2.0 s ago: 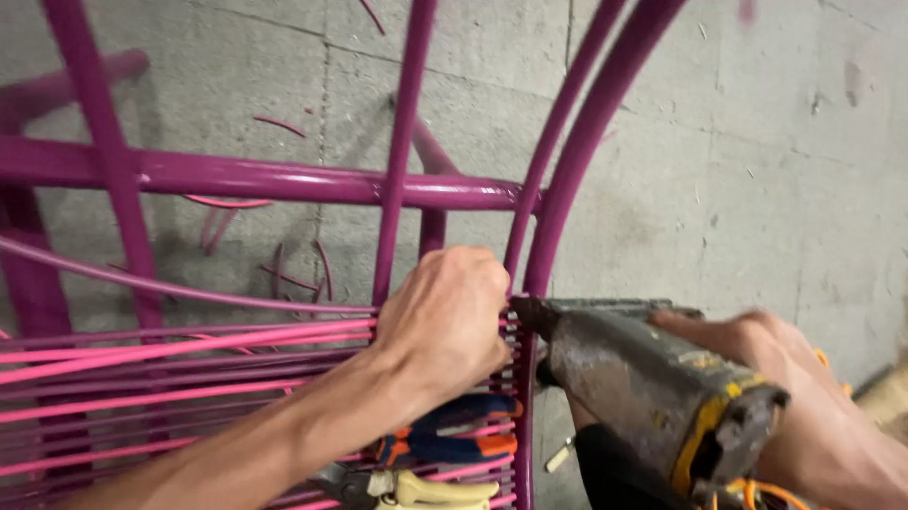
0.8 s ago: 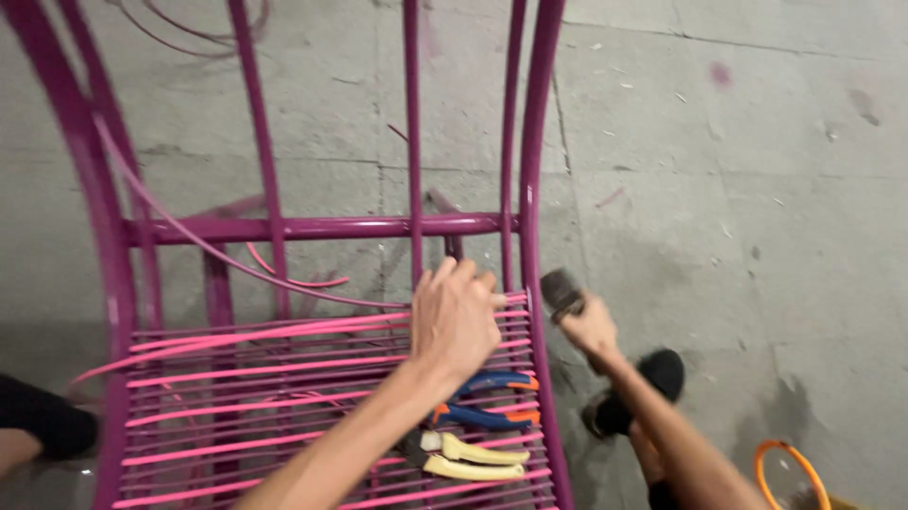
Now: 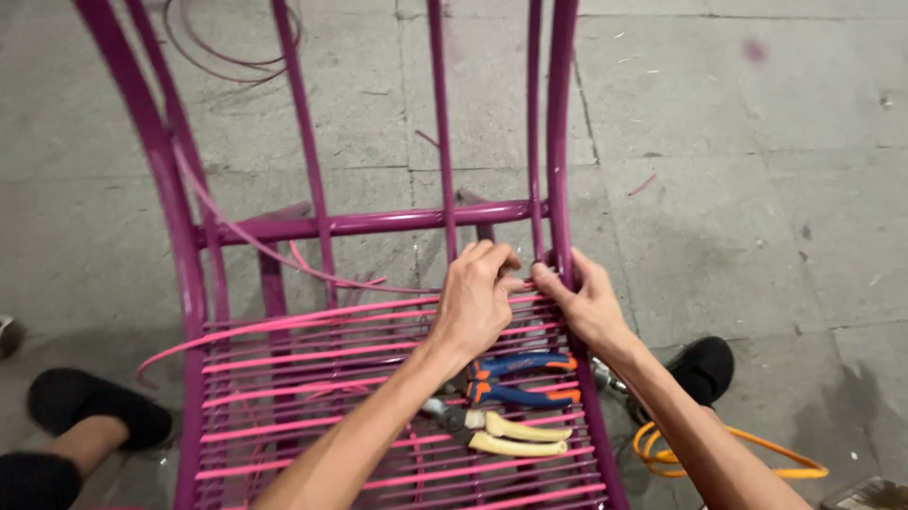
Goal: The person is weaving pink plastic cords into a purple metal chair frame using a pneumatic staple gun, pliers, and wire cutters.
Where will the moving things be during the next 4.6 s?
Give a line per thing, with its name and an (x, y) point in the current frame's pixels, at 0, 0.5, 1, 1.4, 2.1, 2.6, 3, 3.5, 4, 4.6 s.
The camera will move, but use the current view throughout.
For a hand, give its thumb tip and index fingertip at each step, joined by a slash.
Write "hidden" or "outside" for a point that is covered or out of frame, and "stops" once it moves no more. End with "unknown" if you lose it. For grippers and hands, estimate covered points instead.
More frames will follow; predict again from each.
grey pneumatic staple gun: (607, 375) (607, 375) (607, 375) (607, 375) (607, 375) (728, 295) (720, 375) (701, 357) (692, 351) (660, 343)
pink plastic cord: (312, 317) (270, 317) (277, 317) (284, 312) (281, 301) (254, 318) (258, 321) stops
purple plastic cord: (270, 255) (255, 242) (256, 242) (247, 249) (253, 255) (249, 252) (251, 251) (253, 245) (257, 249) (264, 248)
orange coiled air hose: (695, 453) (695, 453) (695, 453) (695, 453) (695, 453) (767, 430) hidden hidden hidden hidden
left hand: (513, 280)/(511, 271) (431, 292)/(423, 286) (411, 312)/(448, 283) (423, 314)/(448, 286) (420, 296)/(436, 281) (409, 303)/(431, 279) (407, 303)/(429, 282) (411, 303)/(431, 290) (413, 303)/(433, 288) (417, 299)/(434, 286)
right hand: (538, 271)/(537, 266) (541, 273)/(544, 273) (540, 270)/(551, 258) (491, 308)/(477, 281) (584, 351)/(581, 329) (661, 292)/(680, 298) (673, 341)/(672, 295) (654, 339)/(634, 297) (647, 343)/(633, 294) (636, 342)/(616, 290)

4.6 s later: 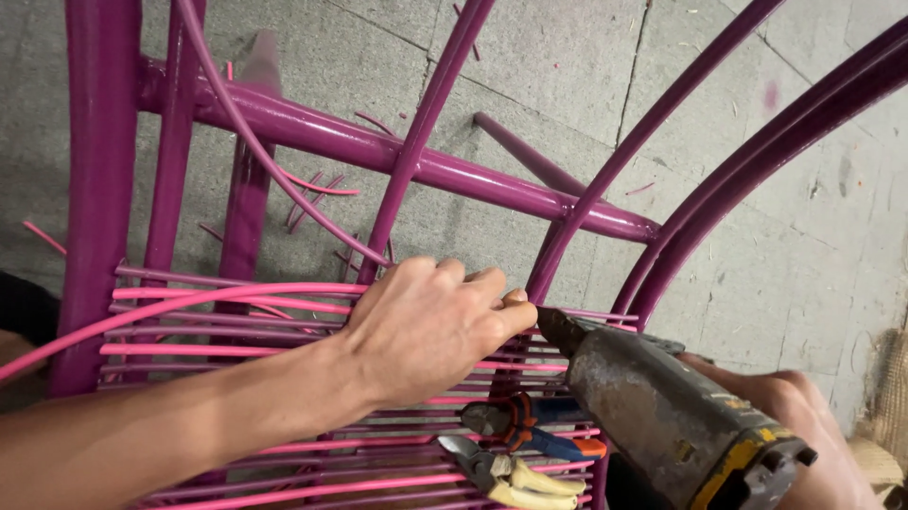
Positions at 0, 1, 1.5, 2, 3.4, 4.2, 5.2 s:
grey pneumatic staple gun: (674, 411) outside outside outside stops
blue and orange cutting pliers: (531, 425) (531, 425) (531, 425) (531, 425) (537, 429) (661, 381) (675, 372)
pink plastic cord: (227, 293) (222, 280) (257, 288) (255, 297) (288, 316) (282, 316) (271, 346)
purple plastic cord: (265, 163) (257, 142) (274, 153) (276, 148) (248, 166) (237, 210) (237, 210)
left hand: (492, 325)/(514, 311) (465, 326)/(521, 290) (459, 322)/(511, 301) (510, 325)/(489, 310) (523, 315)/(518, 308) (481, 321)/(526, 314) (464, 325)/(483, 315)
right hand: (695, 432)/(679, 361) outside/(666, 504) unknown

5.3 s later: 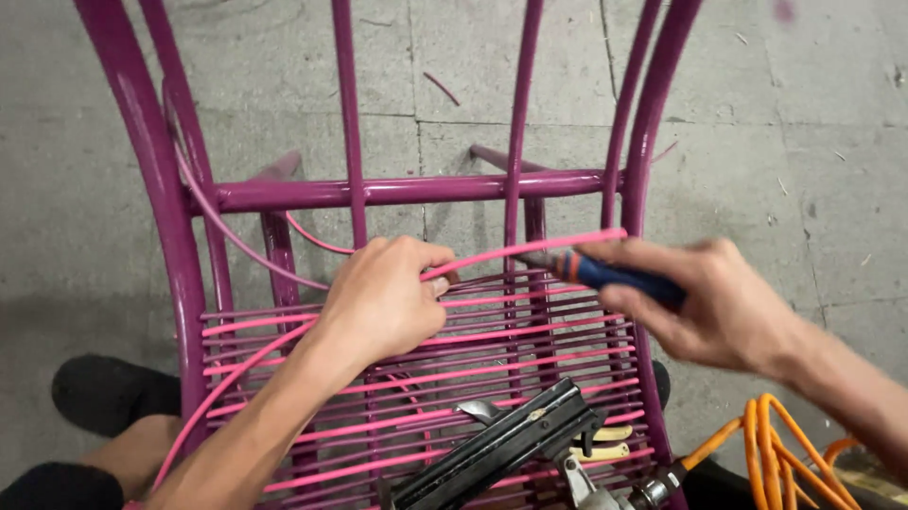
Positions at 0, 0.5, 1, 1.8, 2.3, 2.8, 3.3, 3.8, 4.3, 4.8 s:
blue and orange cutting pliers: (589, 271) (527, 368) (503, 373) stops
pink plastic cord: (291, 336) (267, 354) (412, 250) (206, 308) (234, 331) (175, 342) (156, 307) (172, 350) (163, 358) (383, 315)
purple plastic cord: (244, 248) (244, 248) (244, 248) (244, 248) (244, 248) (273, 265) (248, 233) (220, 300) (189, 285) (187, 300)
left hand: (438, 290)/(452, 276) (448, 294)/(458, 275) (376, 260)/(399, 256) (380, 291)/(381, 292) (396, 316)/(388, 322) (331, 323)/(321, 333) (318, 311)/(306, 298) (337, 344)/(356, 326) (321, 333)/(365, 300) (317, 339)/(366, 304)
right hand: (599, 300)/(579, 257) (572, 398)/(538, 342) (615, 292)/(595, 263) (538, 286)/(526, 268) (535, 247)/(517, 228) (451, 287)/(433, 264) (411, 305)/(388, 287) (415, 311)/(397, 302) (422, 303)/(393, 285) (443, 321)/(395, 297)

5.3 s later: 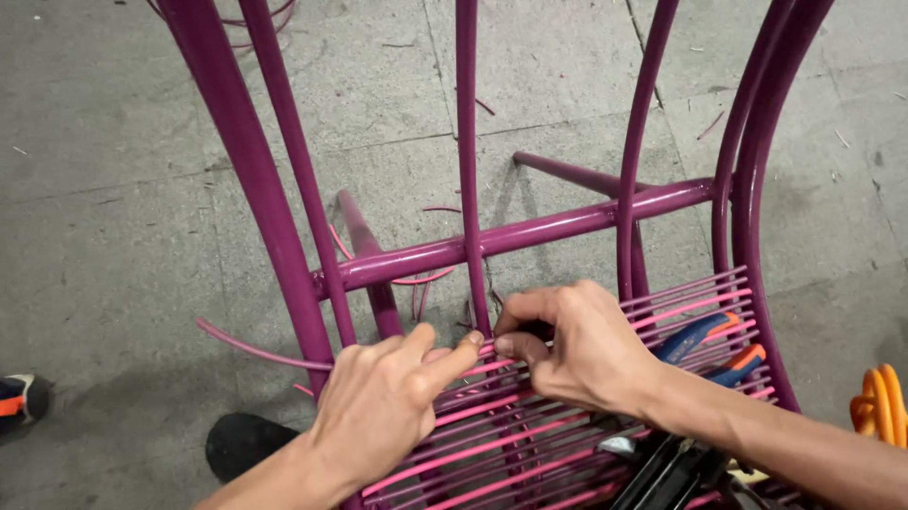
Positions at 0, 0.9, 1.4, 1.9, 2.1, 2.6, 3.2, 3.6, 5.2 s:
grey pneumatic staple gun: (667, 479) (667, 479) (750, 425) (797, 395) (739, 381) (684, 369) (686, 372) (674, 371) hidden
pink plastic cord: (485, 350) (516, 338) (515, 334) (282, 425) (273, 418) (280, 392) (285, 388) (287, 383) (485, 328)
purple plastic cord: (298, 363) (311, 365) (298, 367) (272, 368) (267, 369) (270, 350) (277, 348) (278, 346) (315, 342)
orange coiled air hose: (880, 408) hidden hidden hidden hidden outside outside outside hidden
left hand: (428, 382)/(474, 341) (449, 376)/(471, 345) (441, 371)/(458, 343) (431, 380)/(451, 344) (436, 384)/(453, 348) (450, 365)/(450, 344) (453, 359)/(449, 344) (454, 351)/(449, 343) (431, 350)/(438, 321)
right hand: (513, 347)/(506, 336) (727, 386)/(649, 330) unknown

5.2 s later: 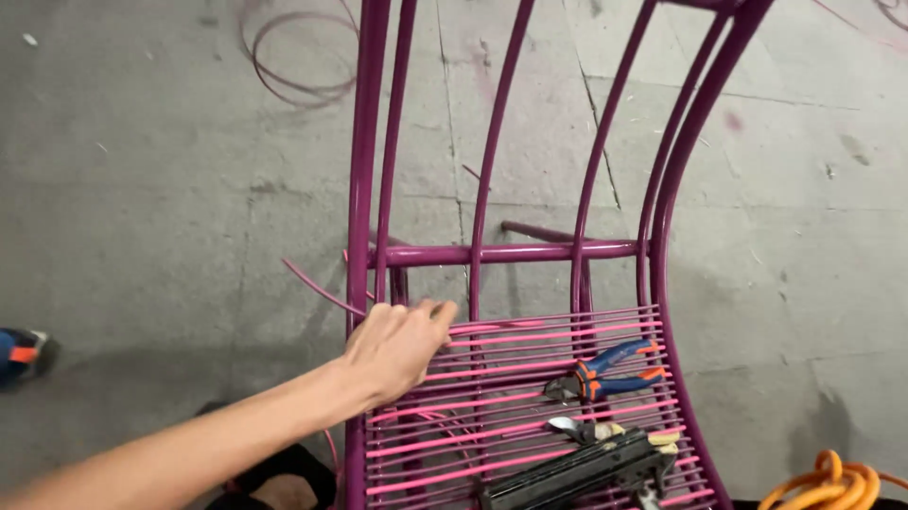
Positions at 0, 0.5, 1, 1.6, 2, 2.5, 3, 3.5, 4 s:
pink plastic cord: (475, 329) (288, 338) (268, 316) (271, 318) (193, 327) (221, 371) (257, 341) (185, 348) (130, 345)
purple plastic cord: (348, 307) (357, 332) (353, 316) (355, 315) (388, 317) (372, 318) (357, 301) (357, 336) (371, 339)
left hand: (429, 341)/(439, 317) (325, 346)/(302, 341) (320, 317)/(301, 314) (308, 322)/(292, 319) (351, 308)/(330, 308) (353, 322)/(340, 321) (340, 326)/(317, 345) (303, 336)/(332, 323) (296, 320)/(325, 329)

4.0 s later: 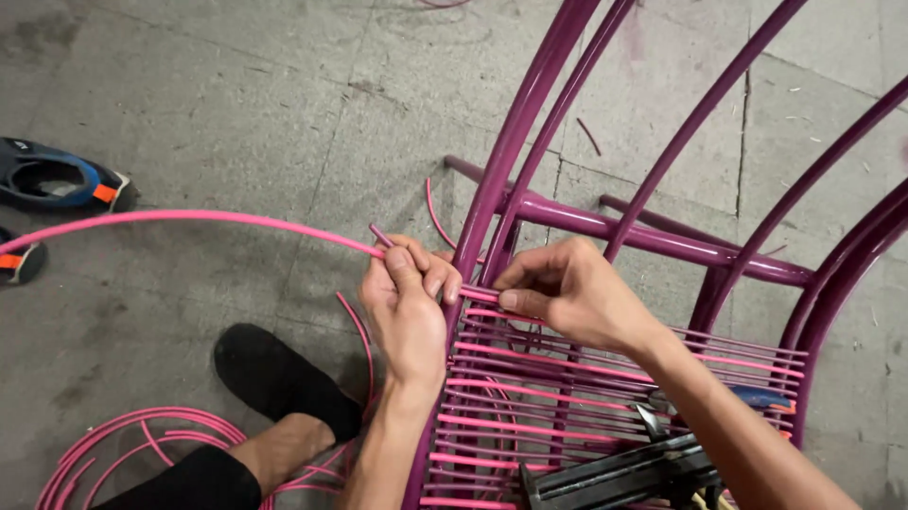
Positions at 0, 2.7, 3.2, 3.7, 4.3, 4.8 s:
grey pneumatic staple gun: (624, 482) hidden hidden (742, 407) (634, 357) (618, 405)
pink plastic cord: (227, 217) (251, 198) (259, 202) (272, 209) (263, 189) (200, 211)
purple plastic cord: (468, 289) (455, 236) (457, 236) (451, 239) (436, 229) (465, 276)
left hand: (397, 244)/(424, 263) (437, 229)/(456, 255) (439, 227)/(455, 252) (441, 230)/(459, 247) (437, 227)/(460, 244) (390, 236)/(428, 251)

